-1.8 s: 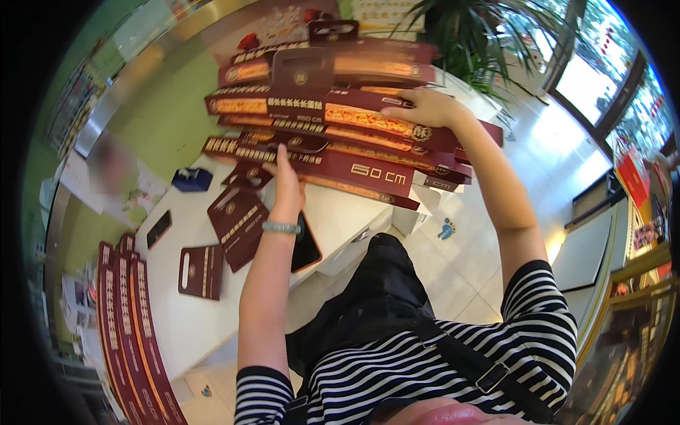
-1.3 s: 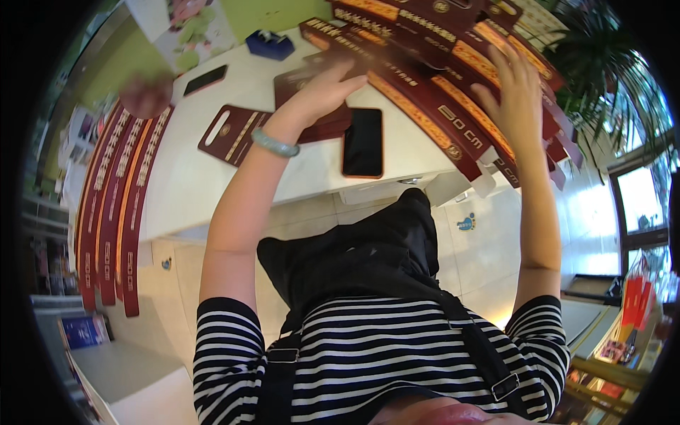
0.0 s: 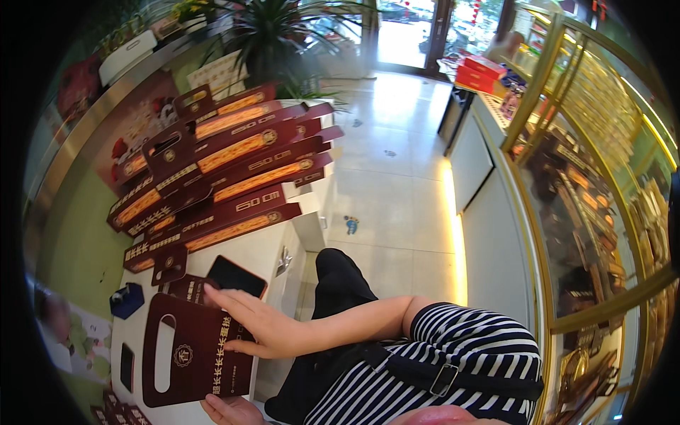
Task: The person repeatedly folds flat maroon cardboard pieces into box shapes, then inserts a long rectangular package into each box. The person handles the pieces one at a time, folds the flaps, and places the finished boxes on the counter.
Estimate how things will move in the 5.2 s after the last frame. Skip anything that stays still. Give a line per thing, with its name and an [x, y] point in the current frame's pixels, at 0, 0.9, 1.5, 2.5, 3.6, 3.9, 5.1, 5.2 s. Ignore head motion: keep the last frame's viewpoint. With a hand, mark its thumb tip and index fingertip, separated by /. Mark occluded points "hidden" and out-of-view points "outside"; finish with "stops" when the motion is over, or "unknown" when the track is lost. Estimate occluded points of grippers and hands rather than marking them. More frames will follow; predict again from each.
maroon cardboard handle sleeve: [198, 351] [202, 389] [199, 380] [200, 382] [260, 392] [239, 390] [249, 381] [253, 385]
left hand: [201, 395]/[197, 381] [213, 412]/[207, 384] [213, 414]/[208, 405] [201, 411]/[197, 402] [243, 419]/[223, 396] [229, 401]/[225, 396] [251, 407]/[244, 407] [252, 410]/[245, 409]
right hand: [229, 349]/[208, 286] [224, 363]/[201, 351] [232, 367]/[202, 333] [231, 361]/[212, 341] [272, 366]/[246, 368] [236, 336]/[215, 343] [261, 348]/[253, 341] [262, 352]/[258, 345]

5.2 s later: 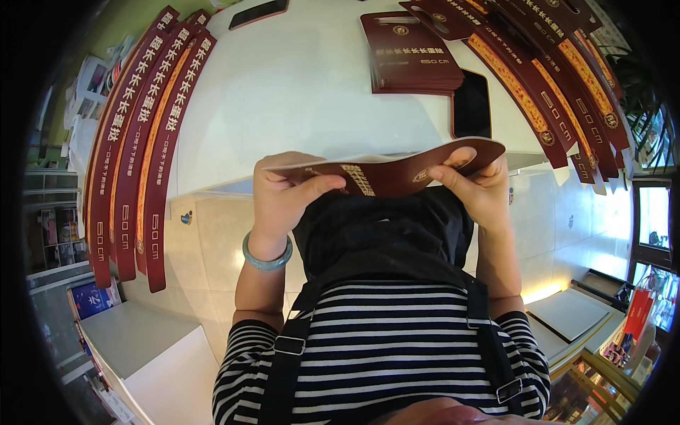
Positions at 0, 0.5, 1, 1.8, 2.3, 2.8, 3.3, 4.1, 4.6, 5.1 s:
maroon cardboard handle sleeve: [385, 173] [359, 173] [342, 135] [368, 137] [395, 140] [358, 135] [244, 122] [242, 106] stops
long maroon egg tart box: hidden hidden hidden hidden hidden hidden [109, 141] [116, 138] [107, 121] [355, 129]
left hand: [339, 181]/[334, 170] [374, 177]/[363, 153] [339, 131]/[333, 117] [370, 161]/[316, 107] [379, 199]/[367, 134] [339, 128]/[332, 117] [248, 132]/[215, 96] [119, 160]/[99, 142] [164, 101]/[144, 61] [331, 84]/[329, 59]
right hand: [430, 171]/[443, 165] [392, 177]/[393, 155] [408, 180]/[420, 133] [399, 161]/[400, 147] [392, 184]/[394, 159] [400, 168]/[415, 128] [345, 130]/[349, 99] [345, 121]/[358, 77] [289, 168]/[287, 46] [445, 237]/[438, 142]

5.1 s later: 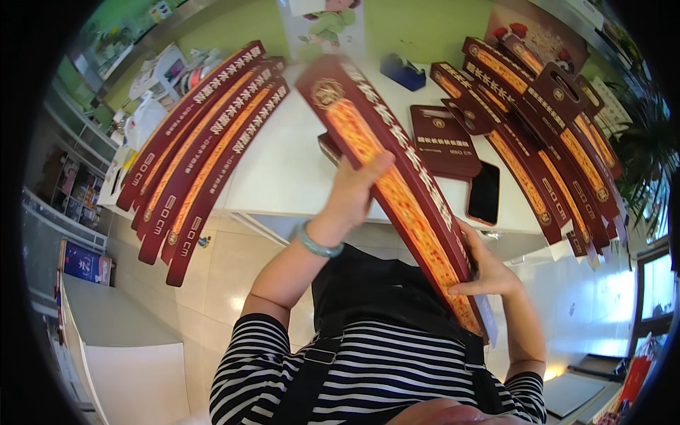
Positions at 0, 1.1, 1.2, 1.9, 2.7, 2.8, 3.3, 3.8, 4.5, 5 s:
maroon cardboard handle sleeve: [329, 148] [359, 151] [368, 157] [440, 214] [458, 123] stops
maroon cardboard handle sleeve: hidden hidden hidden hidden [432, 138] [440, 139] [402, 178] [414, 190] [402, 180] [396, 248]
long maroon egg tart box: [395, 191] [431, 229] [433, 234] [457, 227] [492, 156] stops
left hand: [386, 155]/[386, 137] [330, 122]/[334, 132] [337, 125]/[337, 132] [404, 194]/[393, 168] [414, 192]/[410, 166] [410, 196]/[407, 172] [392, 194]/[401, 175] [403, 225]/[417, 185] [409, 238]/[417, 194] [344, 189]/[382, 165]
right hand: [449, 290]/[452, 214] [447, 276]/[449, 223] [448, 280]/[448, 228] [443, 255]/[475, 202] [452, 172]/[452, 153] [441, 168]/[439, 152] [385, 226]/[417, 160] [386, 256]/[433, 165] [410, 233]/[421, 178] [422, 241]/[418, 215]

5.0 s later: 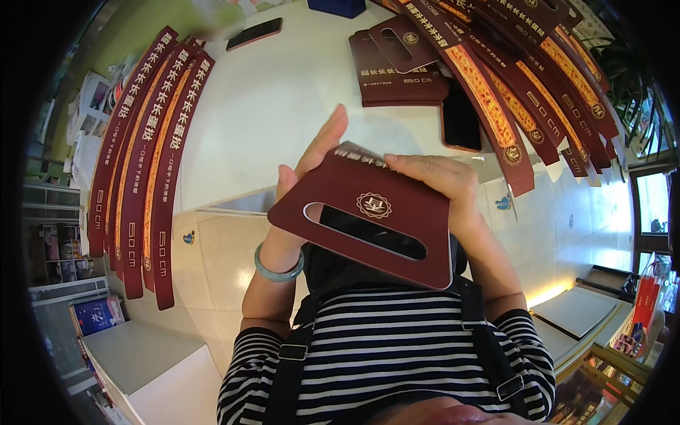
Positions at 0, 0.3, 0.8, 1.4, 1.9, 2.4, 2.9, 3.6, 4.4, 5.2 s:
maroon cardboard handle sleeve: [367, 212] [367, 224] [370, 203] [388, 165] [380, 170] [371, 173] [367, 148] [404, 145] [348, 131] [232, 118]
left hand: [277, 162]/[328, 110] [330, 183]/[359, 176] [357, 172]/[337, 157] [351, 183]/[342, 141] [351, 169]/[345, 151] [372, 172]/[365, 155] [342, 134]/[340, 119] [395, 200]/[343, 128] [339, 125]/[328, 115] [147, 162]/[122, 146]
right hand: [398, 193]/[387, 162] [410, 190]/[392, 164] [380, 185]/[375, 165] [417, 157]/[400, 148] [425, 169]/[433, 157] [391, 184]/[397, 155] [400, 184]/[401, 171] [405, 176]/[413, 170] [389, 160]/[409, 121] [340, 143]/[371, 86]

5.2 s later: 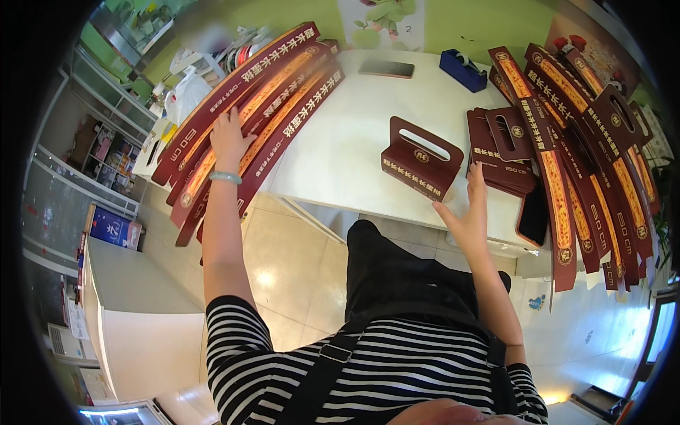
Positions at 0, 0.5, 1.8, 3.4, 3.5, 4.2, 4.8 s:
maroon cardboard handle sleeve: [421, 161] [421, 161] [428, 165] [490, 221] [495, 225] [589, 107] [573, 121]
long maroon egg tart box: [242, 119] [517, 156] [502, 245] [498, 243] [500, 243] [590, 160] [561, 169]
left hand: [250, 134]/[233, 107] [443, 231]/[422, 147] [397, 148]/[397, 151] [434, 186]/[433, 165] [442, 198]/[440, 175] [448, 173]/[457, 150] [456, 173]/[446, 151]
right hand: [437, 200]/[478, 163] [435, 182]/[480, 125] [498, 289]/[532, 239] [466, 272]/[511, 224] [466, 272]/[513, 224] [593, 196]/[615, 171] [478, 187]/[507, 152]

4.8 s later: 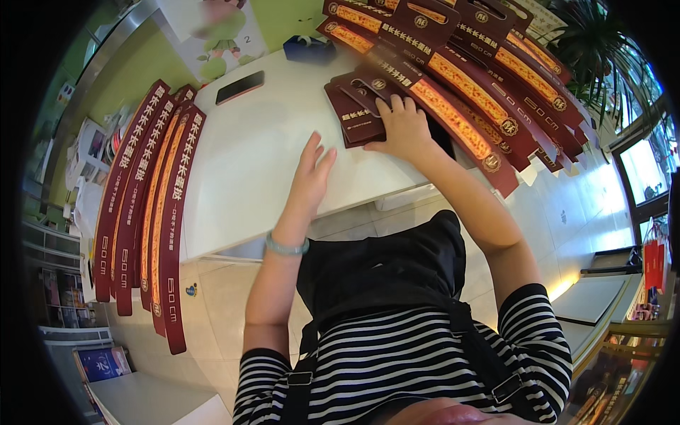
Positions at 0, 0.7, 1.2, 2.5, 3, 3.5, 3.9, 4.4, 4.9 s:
maroon cardboard handle sleeve: [356, 106] [277, 136] [270, 177] [343, 164] [360, 253] [362, 242] [364, 242] [396, 210] [379, 257]
stack of flat maroon cardboard sleeves: [359, 115] [280, 144] [285, 144] stops
left hand: [335, 149]/[321, 133] [263, 178]/[257, 172] [269, 204]/[282, 183] [389, 242]/[380, 201] [275, 215]/[322, 164] [311, 198]/[337, 170] [318, 213]/[342, 182] [337, 235]/[331, 182] [319, 229]/[344, 221]
right hand: [369, 149]/[382, 103] [298, 165]/[285, 148] [320, 240]/[307, 177] [389, 218]/[373, 173] [395, 225]/[382, 201] [401, 213]/[386, 197] [397, 219]/[387, 206] [400, 214]/[396, 194] [405, 209]/[394, 193]

